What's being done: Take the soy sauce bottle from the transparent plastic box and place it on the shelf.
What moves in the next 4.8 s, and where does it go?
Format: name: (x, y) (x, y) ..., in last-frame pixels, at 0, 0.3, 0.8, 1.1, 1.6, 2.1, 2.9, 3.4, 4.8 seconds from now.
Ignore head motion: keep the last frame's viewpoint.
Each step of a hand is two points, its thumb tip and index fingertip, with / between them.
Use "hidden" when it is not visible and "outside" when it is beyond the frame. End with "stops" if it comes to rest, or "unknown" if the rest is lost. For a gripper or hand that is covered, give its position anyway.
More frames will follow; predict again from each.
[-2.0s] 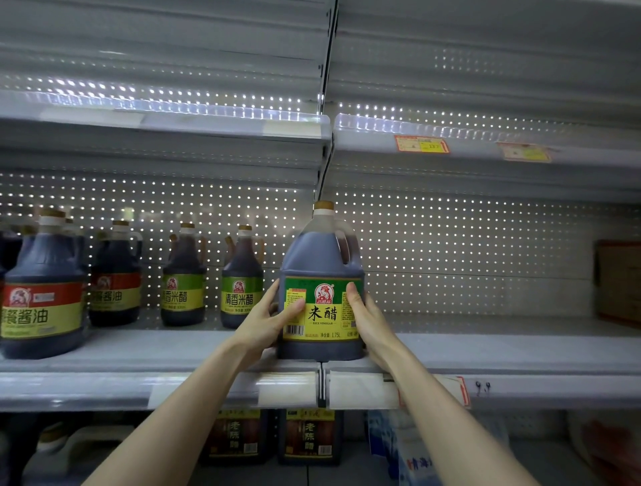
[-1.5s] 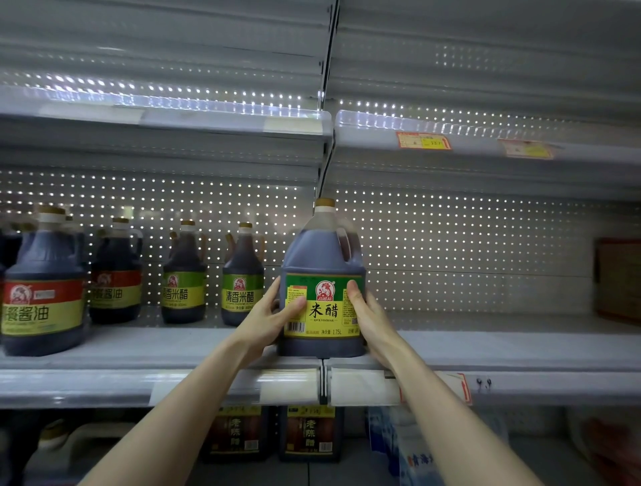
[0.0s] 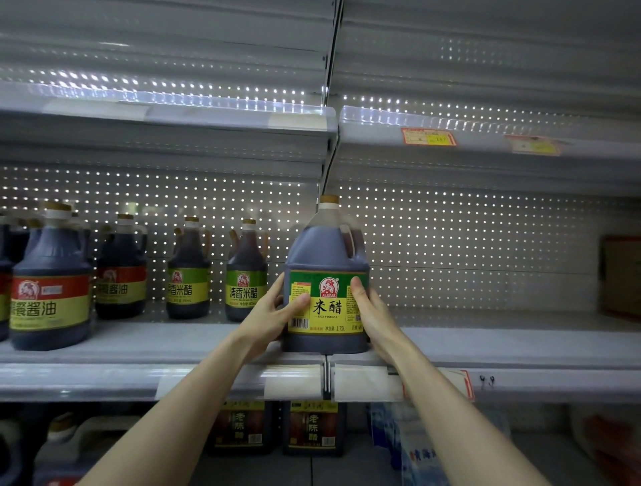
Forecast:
left hand: (307, 297)/(303, 274) (308, 300)/(305, 276) (302, 279)/(271, 257) (250, 289)/(237, 259) outside unknown
right hand: (349, 277)/(341, 280) (349, 277)/(342, 280) (356, 267)/(370, 258) (327, 272)/(345, 252) (72, 360)/(136, 294) unknown

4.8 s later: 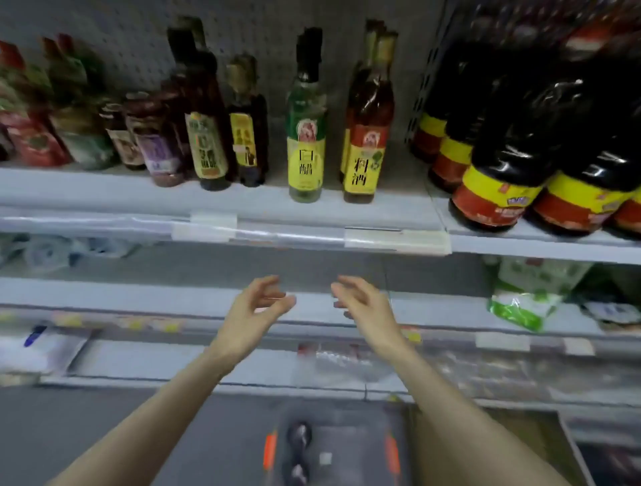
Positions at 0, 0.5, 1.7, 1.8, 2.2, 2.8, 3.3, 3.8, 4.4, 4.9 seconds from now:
small dark bottle with green-yellow label and gold cap: (299, 436) (299, 436) (305, 447) (309, 441) (339, 384) outside hidden hidden hidden outside
left hand: (294, 300)/(286, 279) (282, 419)/(280, 408) (284, 448)/(280, 443) (286, 444)/(284, 437) (331, 401)/(318, 373) outside unknown
right hand: (330, 287)/(332, 281) (311, 415)/(312, 416) (307, 433)/(306, 450) (312, 426)/(312, 444) (344, 360)/(353, 389) unknown

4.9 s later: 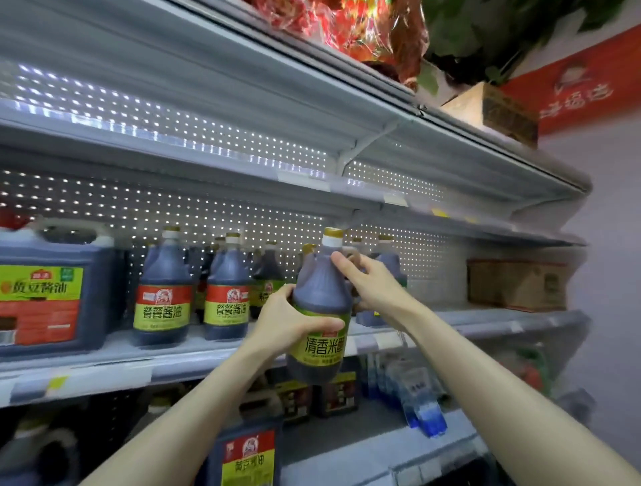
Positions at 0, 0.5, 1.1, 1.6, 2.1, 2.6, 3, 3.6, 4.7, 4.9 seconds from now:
small dark bottle with green-yellow label and gold cap: (322, 311) (395, 278) (373, 275) (377, 279) stops
left hand: (339, 325)/(314, 291) (372, 292)/(343, 271) (354, 289)/(328, 274) (348, 289)/(327, 278) (335, 292)/(325, 285) (334, 294)/(326, 287) (336, 294)/(324, 287) stops
right hand: (333, 253)/(329, 263) (362, 243)/(360, 251) (344, 250)/(340, 251) (340, 258)/(333, 261) (346, 282)/(337, 282) (345, 284)/(334, 286) (347, 285)/(336, 286) (347, 284)/(337, 286) stops

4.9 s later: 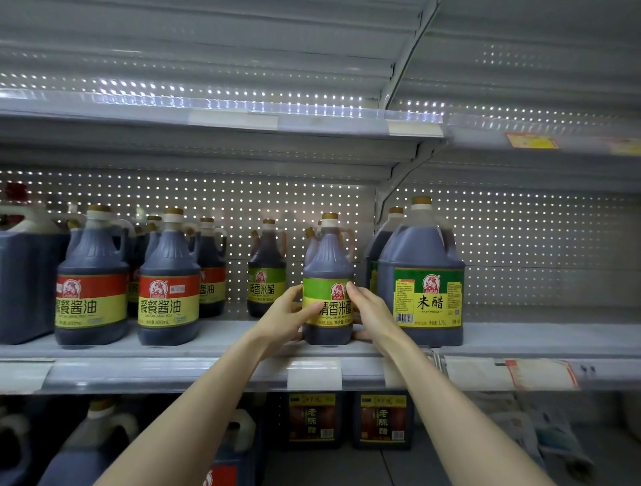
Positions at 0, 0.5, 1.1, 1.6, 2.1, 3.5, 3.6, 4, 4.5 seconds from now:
left hand: (323, 302)/(314, 287) (322, 301)/(314, 285) (322, 303)/(313, 284) (322, 305)/(312, 285) (322, 306)/(314, 286) outside unknown
right hand: (347, 280)/(339, 285) (348, 281)/(339, 285) (347, 281)/(338, 283) (349, 282)/(339, 283) (347, 281)/(338, 284) outside outside unknown

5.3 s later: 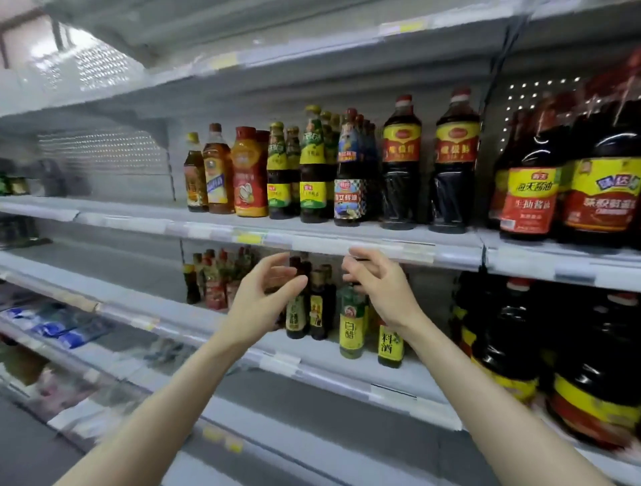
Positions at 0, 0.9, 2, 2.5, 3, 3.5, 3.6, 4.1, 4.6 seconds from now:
small dark bottle with green-yellow label and gold cap: hidden outside outside outside outside (358, 381) (392, 377) hidden hidden
left hand: (303, 277)/(294, 252) outside outside outside outside (417, 428)/(430, 357) (461, 426)/(474, 344) unknown
right hand: (343, 258)/(343, 251) outside outside outside (341, 479)/outside (437, 301)/(455, 350) (485, 286)/(518, 334) unknown

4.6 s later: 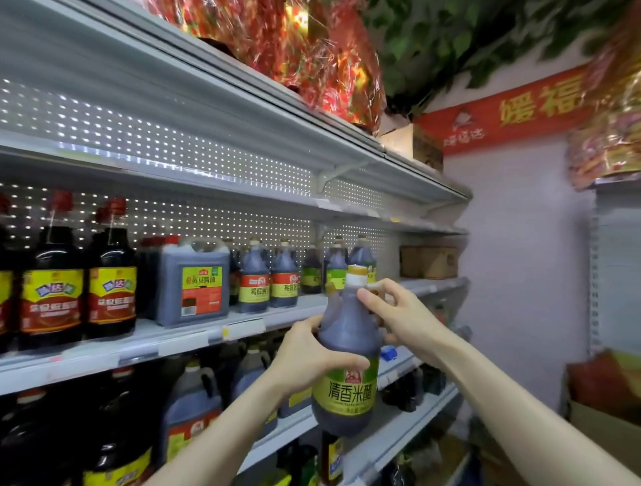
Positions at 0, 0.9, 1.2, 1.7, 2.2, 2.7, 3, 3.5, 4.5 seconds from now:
small dark bottle with green-yellow label and gold cap: (348, 356) (360, 279) (368, 269) (361, 264) (348, 267) (344, 267) stops
left hand: (366, 362)/(349, 326) (359, 288)/(344, 270) (356, 279)/(341, 263) (343, 272)/(331, 259) (333, 272)/(324, 265) (331, 270)/(318, 262) (329, 275)/(318, 270) (326, 278)/(318, 272) (324, 280)/(316, 276)
right hand: (358, 289)/(356, 294) (353, 253)/(352, 256) (352, 248)/(353, 251) (339, 244)/(336, 245) (326, 245)/(321, 245) (325, 252)/(320, 250) (329, 267)/(323, 266) stops

